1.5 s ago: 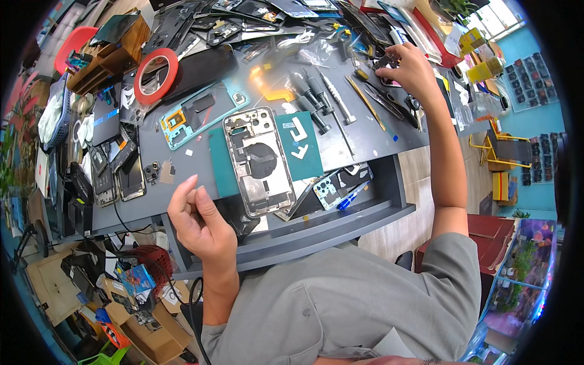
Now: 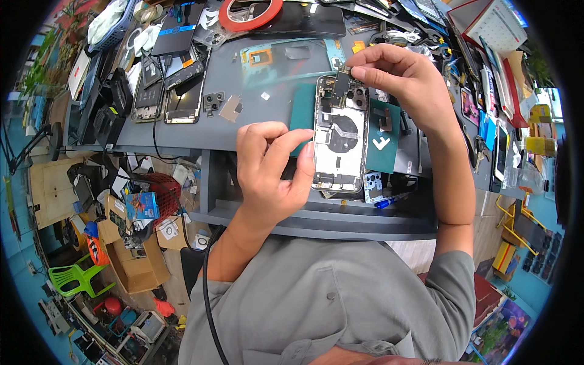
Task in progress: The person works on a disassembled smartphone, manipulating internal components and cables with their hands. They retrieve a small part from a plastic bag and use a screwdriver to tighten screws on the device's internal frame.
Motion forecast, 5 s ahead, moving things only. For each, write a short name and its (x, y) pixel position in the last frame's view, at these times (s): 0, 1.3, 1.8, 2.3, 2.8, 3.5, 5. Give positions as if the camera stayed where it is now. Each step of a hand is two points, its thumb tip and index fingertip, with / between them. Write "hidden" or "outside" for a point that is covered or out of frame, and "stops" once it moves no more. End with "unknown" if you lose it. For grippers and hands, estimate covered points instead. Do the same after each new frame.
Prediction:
phone logic board: (341, 88) (325, 108) stops
left hand: (304, 146)/(307, 132) (310, 145)/(315, 129) (310, 144)/(317, 127) (311, 135)/(316, 118) (315, 98)/(319, 85) (313, 93)/(316, 81) (311, 96)/(314, 88)
right hand: (356, 71)/(349, 65) (340, 91)/(336, 86) (340, 99)/(338, 86) (346, 111)/(343, 90) (348, 111)/(349, 92) stops

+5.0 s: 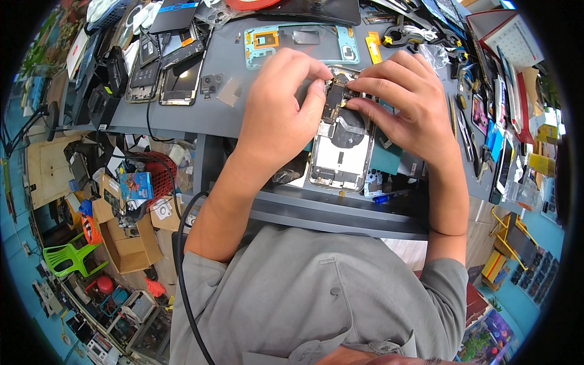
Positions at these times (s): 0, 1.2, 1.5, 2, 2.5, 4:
left hand: (318, 84)/(323, 75) (321, 84)/(326, 70) (336, 105)/(330, 76) (328, 104)/(325, 76) (326, 105)/(322, 78) (334, 103)/(328, 78)
right hand: (356, 105)/(359, 87) (356, 102)/(352, 83) (366, 98)/(351, 76) (366, 94)/(366, 84) (358, 89)/(361, 80) (377, 135)/(362, 102)

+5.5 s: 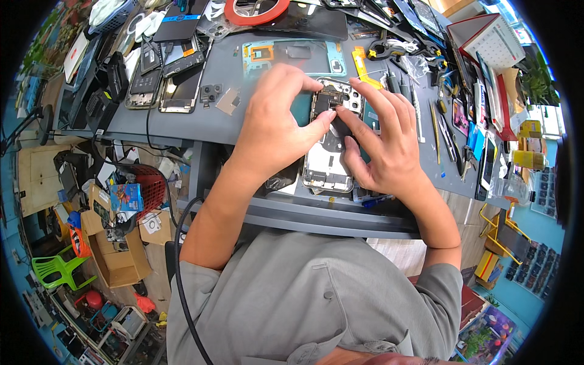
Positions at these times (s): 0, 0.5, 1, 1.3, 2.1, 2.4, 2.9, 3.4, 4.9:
phone logic board: (325, 101) (325, 102) (325, 101) (325, 102) (326, 105) (322, 104) (322, 107) (320, 115) (320, 117)
brass tweezers: (435, 130) (435, 130) (435, 130) (435, 130) (435, 130) (435, 130) (442, 106) (364, 86) (346, 98)
left hand: (325, 116)/(319, 87) (325, 116)/(319, 88) (325, 116)/(318, 89) (324, 116)/(319, 88) (325, 120)/(320, 90) (319, 119)/(314, 90) (317, 123)/(316, 92) (310, 136)/(313, 96) (311, 138)/(315, 96)
right hand: (355, 142)/(346, 111) (347, 151)/(345, 112) (344, 150)/(346, 111) (342, 150)/(344, 109) (352, 148)/(346, 115) (421, 109)/(428, 105) (440, 111)/(445, 104) (395, 120)/(378, 89) (383, 137)/(363, 98)

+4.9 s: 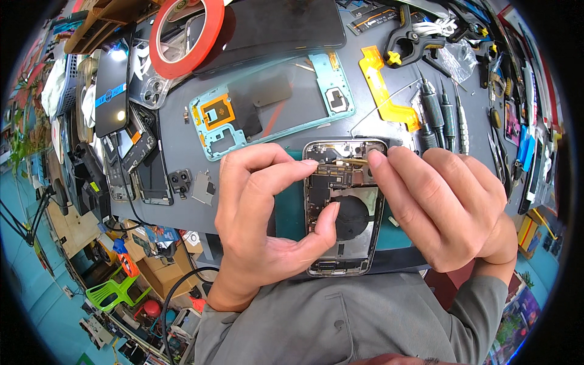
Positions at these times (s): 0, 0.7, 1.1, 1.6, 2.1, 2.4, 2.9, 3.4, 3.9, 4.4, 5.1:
phone logic board: (323, 184) (325, 177) (327, 172) (327, 172) (327, 173) (327, 172) (325, 170) (326, 174) (325, 164) (325, 166) (336, 177)
brass tweezers: (358, 162) (371, 158) (344, 162) (344, 162) (347, 161) (346, 161) (360, 155) (411, 158) (473, 111) hidden hidden
left hand: (317, 206)/(309, 166) (318, 192)/(301, 162) (319, 184)/(301, 161) (322, 186)/(308, 160) (326, 187)/(310, 158) (328, 189)/(313, 162) (322, 185)/(310, 153) (334, 187)/(309, 126) (333, 178)/(304, 107) (327, 177)/(304, 109) (338, 195)/(296, 94)
right hand: (415, 199)/(386, 155) (421, 166)/(397, 143) (411, 166)/(374, 139) (410, 170)/(372, 142) (405, 166)/(375, 144) (402, 163)/(374, 145) (412, 155)/(388, 137) (419, 133)/(410, 115) (467, 101)/(464, 75) (417, 148)/(422, 117) (371, 185)/(351, 124)

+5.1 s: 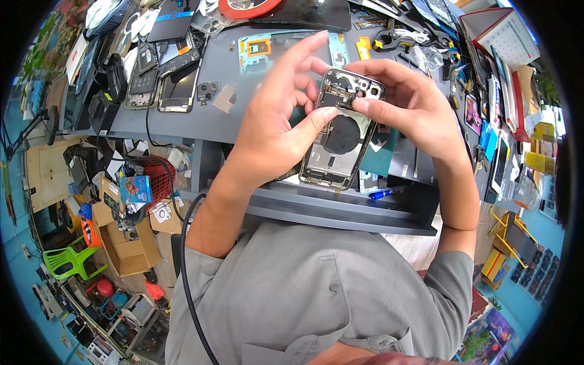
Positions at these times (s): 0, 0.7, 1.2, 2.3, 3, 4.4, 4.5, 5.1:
open smartphone housing: (341, 130) (343, 131) (350, 121) (354, 122) (353, 124) stops
phone logic board: (333, 99) (337, 99) (349, 91) (363, 96) (360, 98) stops
left hand: (332, 115)/(321, 38) (334, 113)/(329, 60) (339, 116)/(323, 55) (340, 122)/(344, 91) (341, 119)/(346, 93) (341, 119)/(344, 98) stops
right hand: (357, 104)/(346, 72) (354, 104)/(347, 78) (369, 86)/(363, 62) (357, 103)/(371, 62) (366, 99)/(368, 64) (360, 106)/(366, 72) stops

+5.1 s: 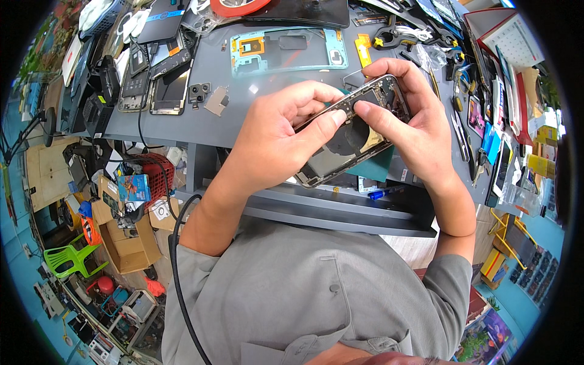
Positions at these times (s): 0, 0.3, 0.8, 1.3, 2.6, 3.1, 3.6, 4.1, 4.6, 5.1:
open smartphone housing: (348, 130) (346, 133) (345, 136) (350, 128) (325, 120) stops
phone logic board: (360, 101) (360, 103) (359, 104) (361, 95) (313, 86) (313, 86) (313, 86) (313, 86) hidden hidden
black plastic bag: hidden hidden hidden hidden hidden (272, 189) (251, 180) (243, 209) (215, 217) (173, 217)
left hand: (337, 121)/(342, 99) (336, 121)/(342, 104) (336, 119)/(343, 108) (340, 114)/(342, 98) (302, 130)/(283, 84) (246, 178)/(244, 177) (248, 207)/(229, 184) (227, 239)/(215, 205) (212, 223)/(205, 220) (143, 242)/(147, 238)
right hand: (359, 110)/(366, 72) (357, 112)/(364, 73) (357, 113)/(363, 73) (362, 99)/(368, 58) (436, 45)/(420, 56) (465, 102)/(458, 92) (307, 227)/(270, 222) (270, 244)/(261, 235) (302, 241)/(297, 230) (301, 211)/(313, 202)

